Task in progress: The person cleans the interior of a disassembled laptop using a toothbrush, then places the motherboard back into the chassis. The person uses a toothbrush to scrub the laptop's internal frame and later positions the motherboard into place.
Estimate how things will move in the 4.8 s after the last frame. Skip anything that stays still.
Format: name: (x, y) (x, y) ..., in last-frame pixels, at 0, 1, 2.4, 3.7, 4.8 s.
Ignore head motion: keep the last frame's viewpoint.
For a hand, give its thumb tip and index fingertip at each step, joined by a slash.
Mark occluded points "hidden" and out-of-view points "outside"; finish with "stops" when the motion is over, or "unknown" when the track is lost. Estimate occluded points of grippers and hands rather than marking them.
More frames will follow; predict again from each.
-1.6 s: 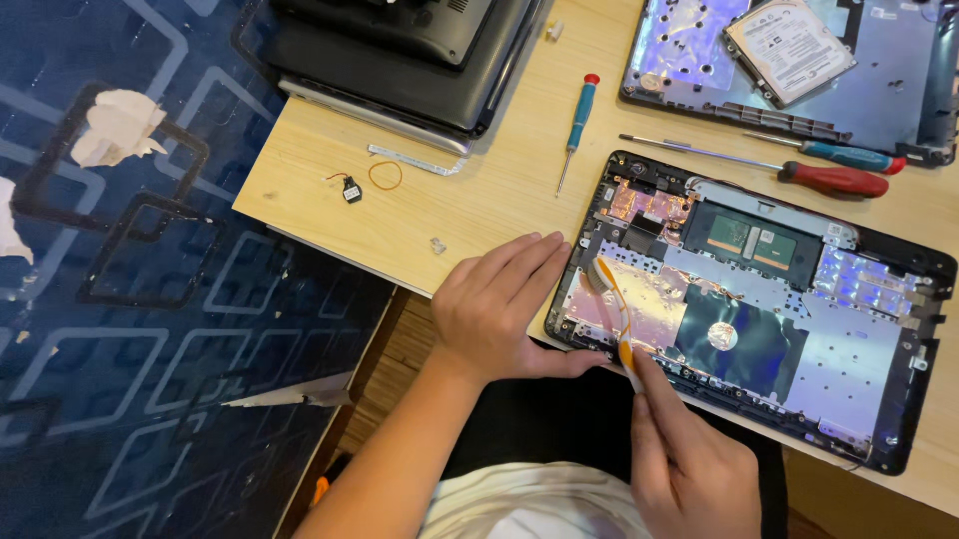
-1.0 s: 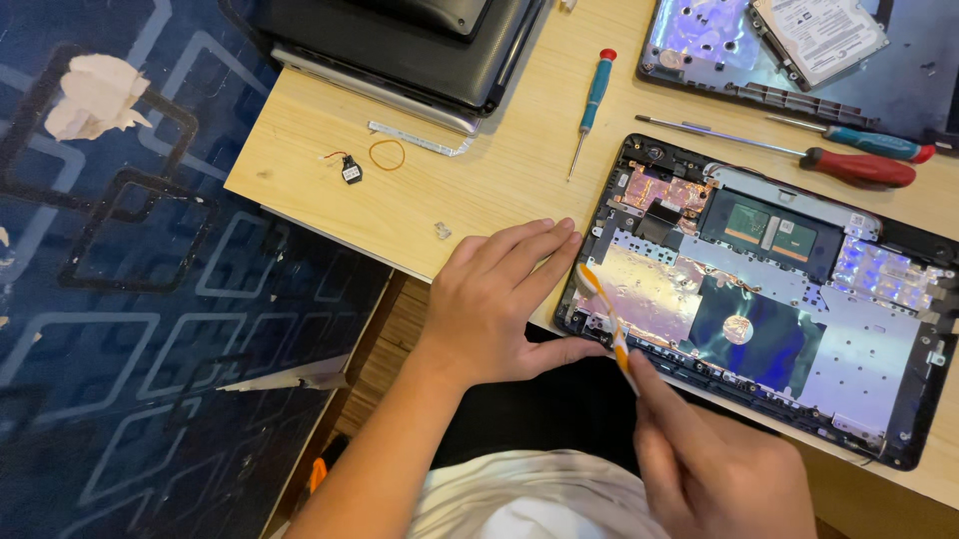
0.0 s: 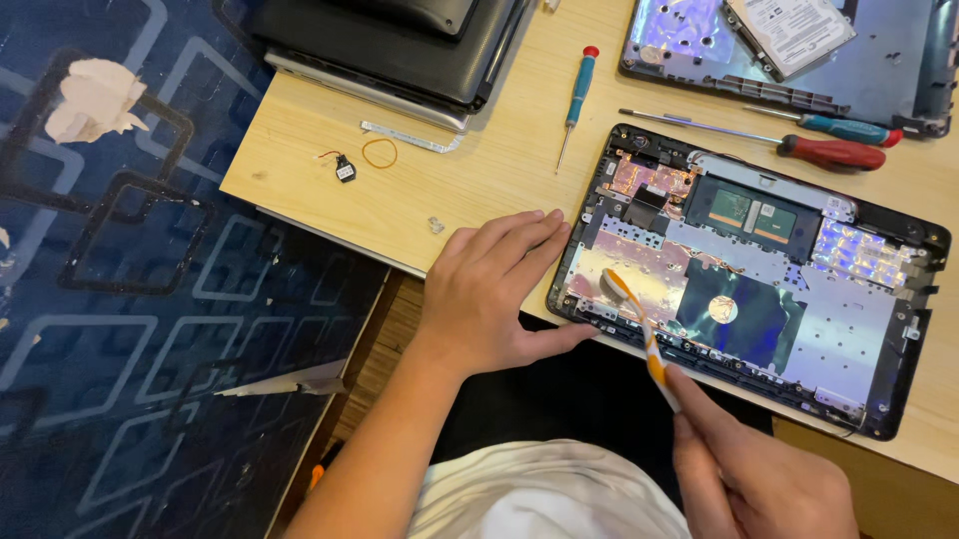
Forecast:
orange and white toothbrush: (652, 352) (692, 399) (913, 304) (885, 295) (884, 294)
left hand: (596, 326)/(569, 231) (591, 324)/(591, 252) (628, 304)/(619, 311) (623, 298)/(629, 312) (636, 304)/(632, 312)
right hand: (686, 427)/(666, 370) (727, 454)/(712, 419) (907, 359)/(938, 326) (894, 347)/(912, 313) (892, 347)/(911, 312)

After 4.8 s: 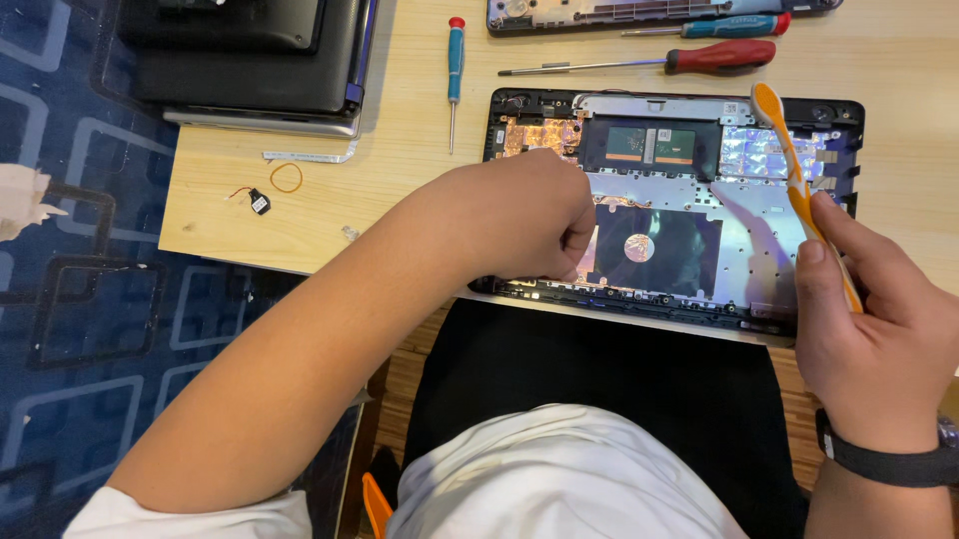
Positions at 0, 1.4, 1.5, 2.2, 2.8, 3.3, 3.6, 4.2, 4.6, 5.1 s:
left hand: (551, 264)/(540, 273) (558, 263)/(557, 279) (555, 257)/(561, 278) (568, 245)/(573, 285) (584, 268)/(572, 278) (595, 277)/(585, 279) (596, 271)/(579, 276) (616, 286)/(588, 275) (621, 282)/(587, 269) (628, 280)/(579, 264)

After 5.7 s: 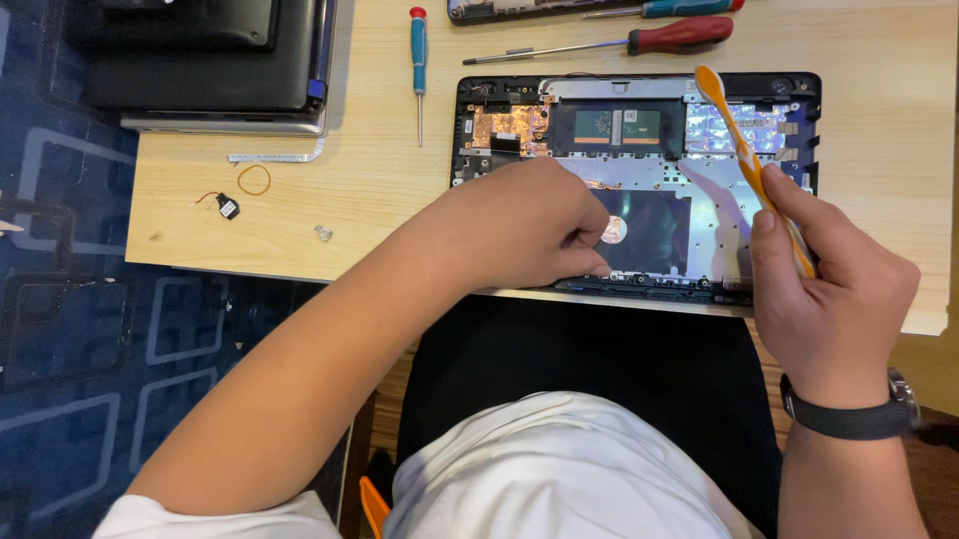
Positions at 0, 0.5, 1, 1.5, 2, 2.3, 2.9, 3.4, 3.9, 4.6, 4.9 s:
left hand: (604, 269)/(551, 256) (604, 196)/(585, 191) (607, 178)/(582, 171) (608, 181)/(587, 168) (599, 179)/(586, 166) (598, 178)/(587, 167) (619, 184)/(591, 165) (563, 209)/(573, 186) (576, 244)/(584, 196) (556, 306)/(528, 223) (549, 306)/(529, 267)

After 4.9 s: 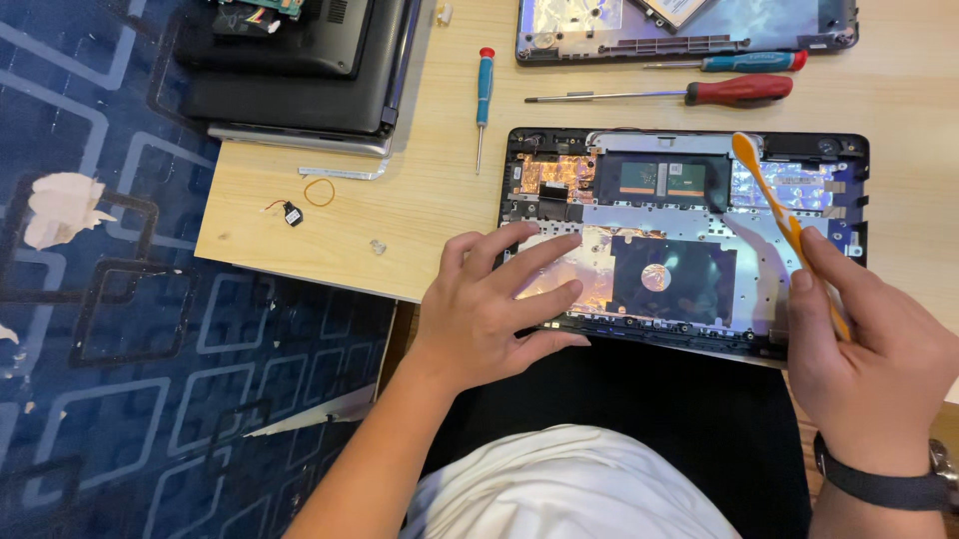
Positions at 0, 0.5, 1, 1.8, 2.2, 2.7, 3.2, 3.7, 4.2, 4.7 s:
orange and white toothbrush: (790, 228) (781, 233) (779, 232) (641, 257) (589, 286) (684, 231) (638, 258) (614, 304) (598, 297) (644, 265)
left hand: (592, 336)/(575, 296) (580, 334)/(571, 338) (572, 334)/(593, 333) (548, 253)/(547, 247) (535, 251)/(535, 259) (552, 264)/(562, 199) (544, 263)/(555, 243) (548, 265)/(546, 262) (538, 258)/(532, 267) (544, 259)/(536, 267)
right hand: (808, 275)/(820, 236) (800, 274)/(808, 239) (801, 278)/(807, 241) (677, 315)/(671, 269) (620, 334)/(607, 297) (711, 276)/(703, 241) (674, 297)/(654, 272) (654, 353)/(635, 322) (633, 344)/(622, 310) (677, 301)/(663, 283)

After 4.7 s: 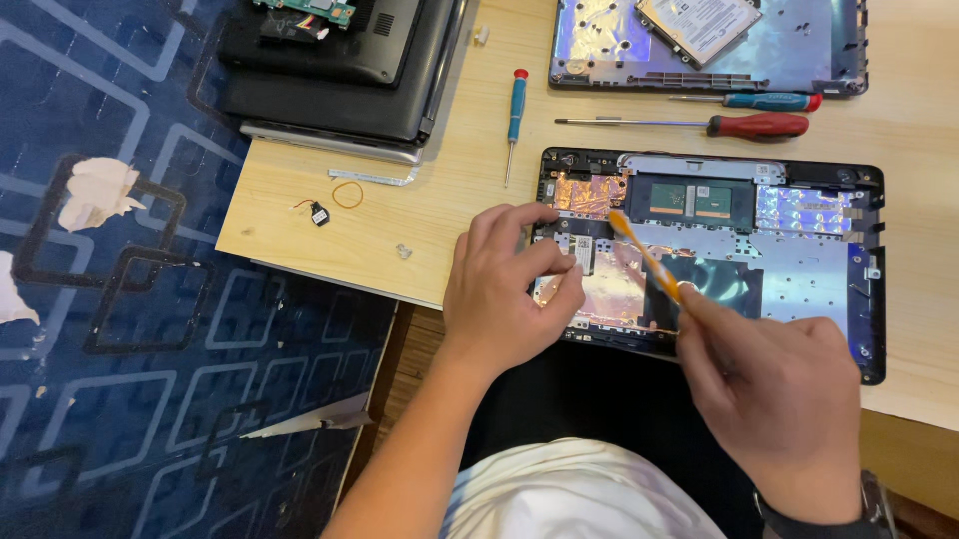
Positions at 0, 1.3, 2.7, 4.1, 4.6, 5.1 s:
orange and white toothbrush: (668, 284) (695, 255) (711, 256) stops
left hand: (572, 273)/(563, 281) (587, 283)/(586, 250) (577, 295)/(586, 292) (588, 279)/(574, 285) stops
right hand: (695, 321)/(683, 304) (704, 282)/(707, 263) (586, 329)/(593, 298) (597, 327)/(593, 306) (598, 329)/(597, 310) (601, 330)/(601, 312)

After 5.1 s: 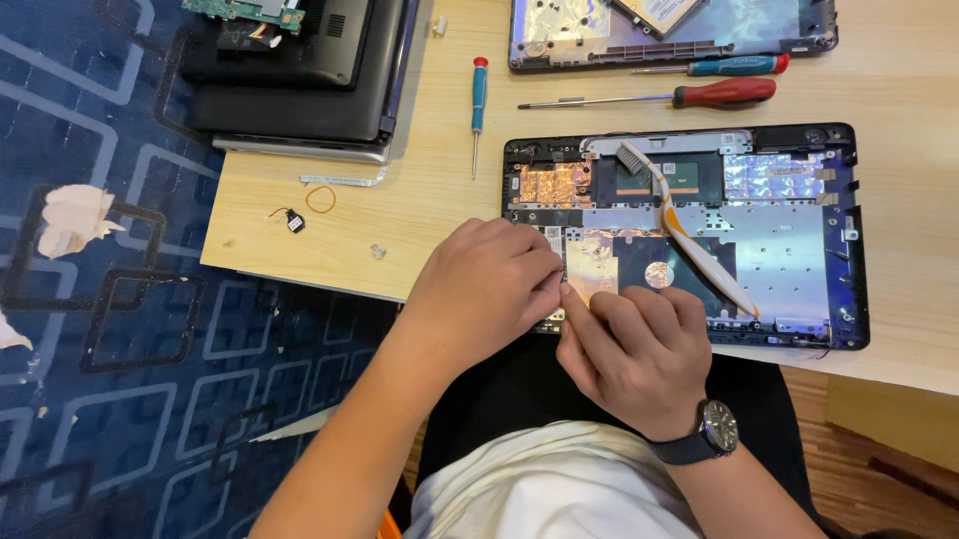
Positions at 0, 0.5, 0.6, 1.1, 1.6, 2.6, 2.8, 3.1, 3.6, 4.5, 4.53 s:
left hand: (550, 271)/(540, 278) (546, 253)/(545, 251) (554, 251)/(541, 250) (566, 269)/(560, 276) (551, 272)/(543, 278) (550, 269)/(537, 283) (547, 276)/(549, 283) (551, 275)/(552, 275) (552, 264)/(538, 281) (558, 278)/(558, 283) (556, 277)/(555, 280)
right hand: (569, 316)/(568, 298) (568, 314)/(564, 297) (567, 315)/(564, 295) (567, 321)/(574, 311) (569, 319)/(562, 295) (573, 326)/(564, 300) (566, 338)/(560, 317) (559, 343)/(551, 307) (556, 341)/(560, 311) (564, 343)/(564, 318) (565, 343)/(564, 318)

